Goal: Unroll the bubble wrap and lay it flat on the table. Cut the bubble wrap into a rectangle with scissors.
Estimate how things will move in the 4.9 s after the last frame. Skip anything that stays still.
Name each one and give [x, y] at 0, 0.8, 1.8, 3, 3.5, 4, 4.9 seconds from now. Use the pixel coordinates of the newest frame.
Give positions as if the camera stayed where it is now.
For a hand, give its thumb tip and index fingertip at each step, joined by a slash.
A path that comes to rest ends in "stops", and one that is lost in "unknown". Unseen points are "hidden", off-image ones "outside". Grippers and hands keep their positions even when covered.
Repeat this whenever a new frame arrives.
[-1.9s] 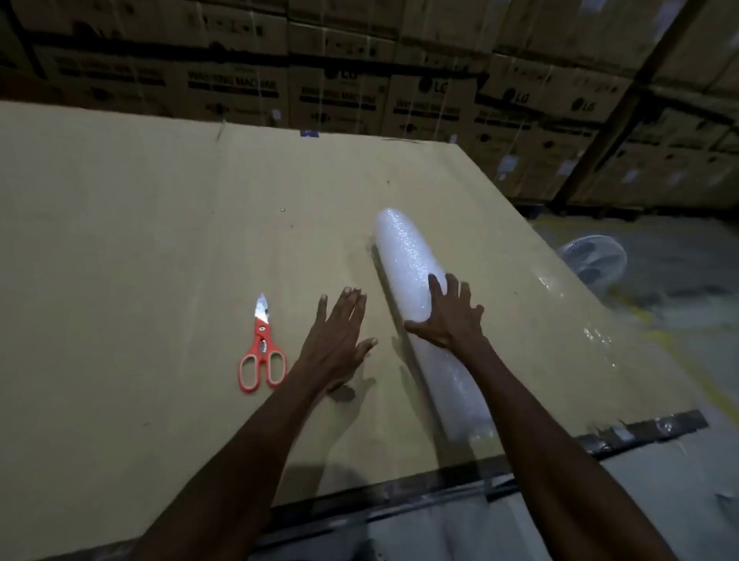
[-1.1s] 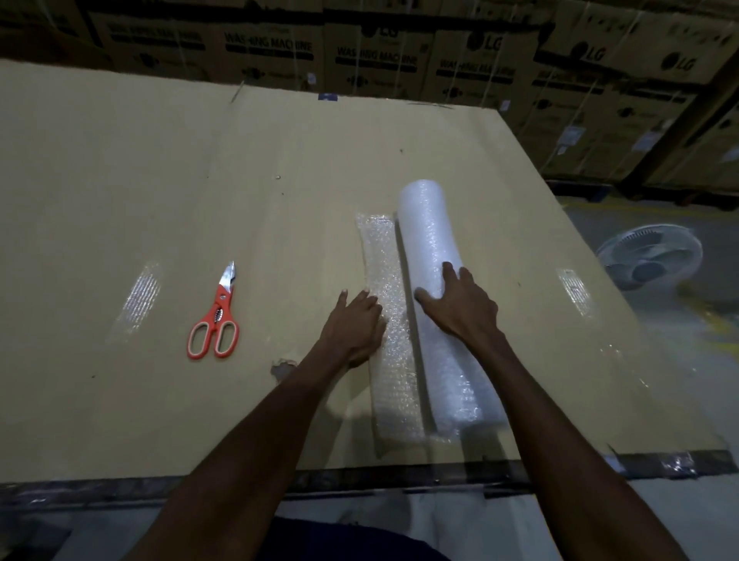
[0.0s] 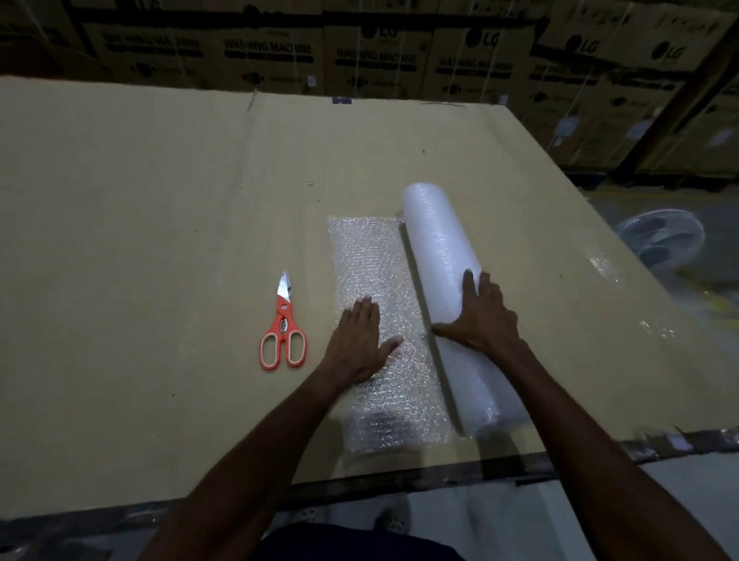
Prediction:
bubble wrap roll: [455, 298] [482, 294] stops
orange-handled scissors: [284, 322] [284, 322] [284, 322] [346, 340] [474, 481] [458, 542] [450, 506]
left hand: [397, 336]/[372, 303] [382, 341]/[361, 303] [242, 337]/[234, 318] [269, 343]/[263, 320] [384, 416]/[368, 371] [376, 388]/[357, 350] [379, 392]/[356, 350]
right hand: [428, 329]/[474, 269] [463, 328]/[488, 269] [312, 330]/[325, 309] [321, 374]/[320, 376] [493, 499]/[457, 515] outside [452, 528]/[441, 551]

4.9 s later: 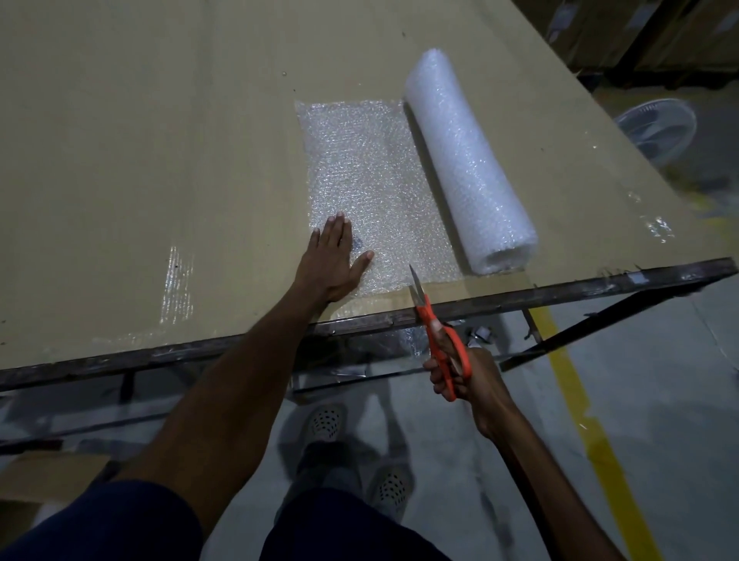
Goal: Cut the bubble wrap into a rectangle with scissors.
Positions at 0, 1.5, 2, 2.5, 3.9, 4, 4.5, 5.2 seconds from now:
orange-handled scissors: [433, 325] [433, 316] [429, 303] [429, 300] [426, 289] [425, 286] [422, 274] [418, 263]
right hand: [435, 337]/[425, 354] [428, 316]/[427, 349] [426, 307]/[424, 337] [423, 304]/[425, 333] [417, 289]/[419, 318] [418, 283]/[419, 315] [411, 269]/[416, 303] [406, 259]/[414, 292]

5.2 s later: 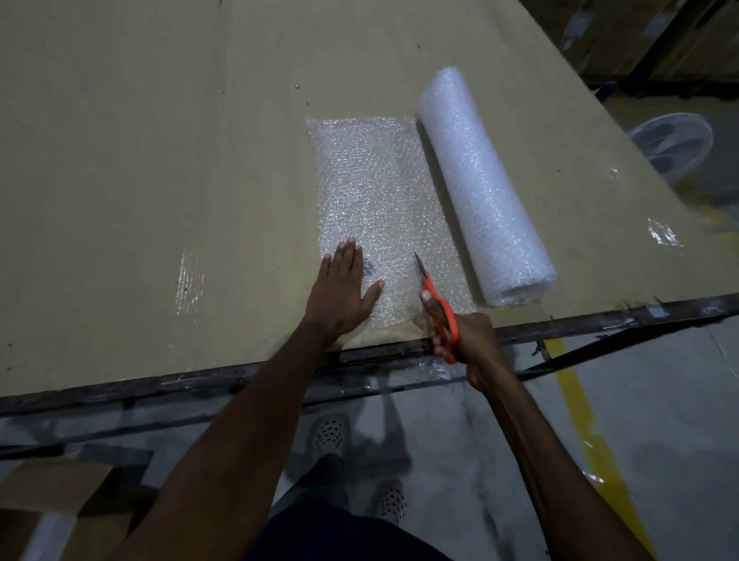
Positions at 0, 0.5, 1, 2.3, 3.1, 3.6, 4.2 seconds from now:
orange-handled scissors: [434, 298] [435, 295] [433, 288] [429, 274] [424, 263] [422, 254] [417, 246]
left hand: [378, 282]/[355, 248] [400, 247]/[370, 226] [386, 232]/[367, 209] stops
right hand: [421, 294]/[428, 327] [427, 289]/[430, 320] [426, 285]/[427, 319] [419, 268]/[427, 302] [415, 258]/[423, 289] [411, 248]/[416, 283] [406, 242]/[415, 275]

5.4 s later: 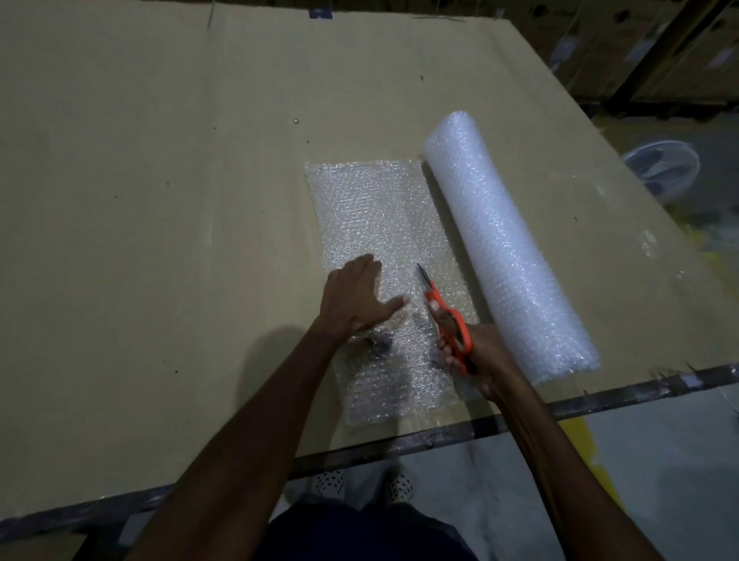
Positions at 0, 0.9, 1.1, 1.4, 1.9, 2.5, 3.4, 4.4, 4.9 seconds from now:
orange-handled scissors: [440, 308] [433, 285] [432, 290] [430, 289] [426, 275] [423, 265] [419, 254] [414, 236] [413, 231]
left hand: [405, 295]/[377, 264] [383, 255]/[362, 222] [382, 255]/[361, 222] [383, 255]/[361, 223] [383, 255]/[361, 222] [379, 221]/[361, 197] [375, 225]/[354, 197] stops
right hand: [429, 305]/[431, 336] [423, 279]/[426, 313] [424, 285]/[425, 317] [422, 283]/[424, 316] [417, 269]/[420, 304] [418, 256]/[418, 296] [416, 246]/[417, 289] [408, 230]/[410, 266] [405, 225]/[408, 262]

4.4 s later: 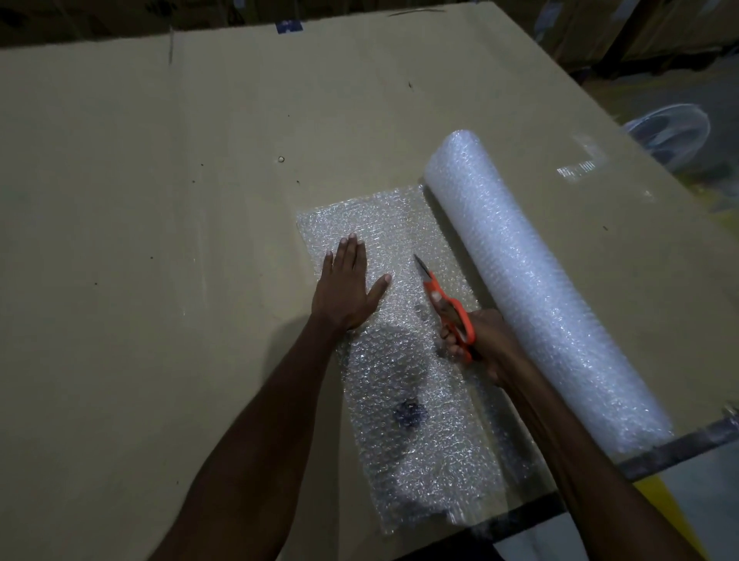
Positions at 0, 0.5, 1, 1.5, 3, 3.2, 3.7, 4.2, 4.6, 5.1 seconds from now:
orange-handled scissors: [439, 297] [437, 290] [434, 286] [431, 277] [419, 255] [419, 255] [414, 243] [413, 241] [412, 235] [408, 228]
left hand: [386, 277]/[358, 242] [386, 276]/[357, 242] [385, 279]/[357, 242] [378, 248]/[351, 219] stops
right hand: [432, 295]/[437, 329] [427, 287]/[435, 324] [426, 284]/[437, 322] [422, 272]/[431, 307] [406, 253]/[416, 286] [408, 253]/[418, 285] [400, 239]/[411, 270] [401, 239]/[412, 270] [399, 234]/[410, 265] [395, 223]/[406, 258]

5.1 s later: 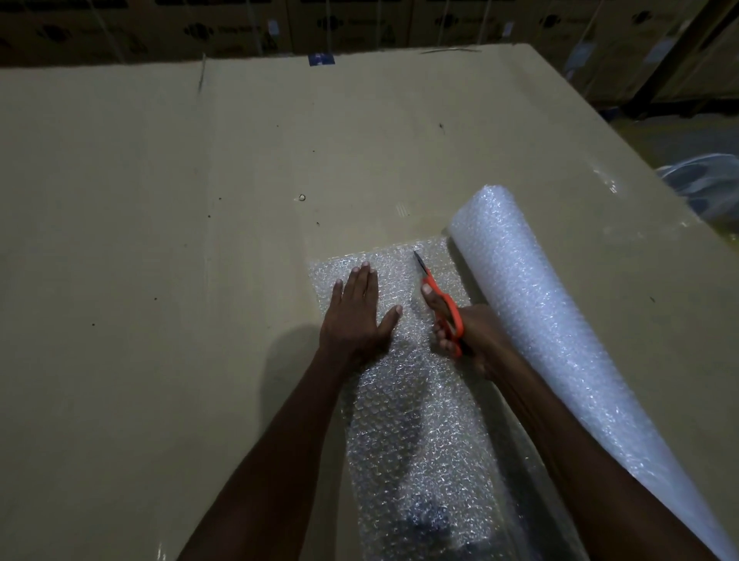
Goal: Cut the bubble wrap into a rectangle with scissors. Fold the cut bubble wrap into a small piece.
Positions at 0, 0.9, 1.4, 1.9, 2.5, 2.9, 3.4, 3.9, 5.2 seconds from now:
orange-handled scissors: [436, 294] [432, 284] [430, 281] [428, 278] [426, 276] [430, 299] [412, 328] [416, 348] [411, 372]
rectangular bubble wrap sheet: hidden [384, 380] [383, 378] [384, 379] [383, 378] [358, 387] [365, 414] [356, 442] [239, 452]
left hand: [397, 306]/[370, 270] [391, 288]/[369, 250] [392, 291]/[367, 251] [391, 292]/[366, 251] [390, 294]/[365, 254] [356, 291]/[329, 252] [363, 365]/[334, 330] [356, 393]/[328, 345] [231, 489]/[215, 431]
right hand: [423, 289]/[432, 326] [416, 285]/[428, 316] [418, 278]/[430, 313] [415, 272]/[425, 307] [412, 275]/[425, 310] [431, 324]/[450, 350] [431, 344]/[419, 331] [438, 385]/[442, 376] [252, 514]/[276, 430]

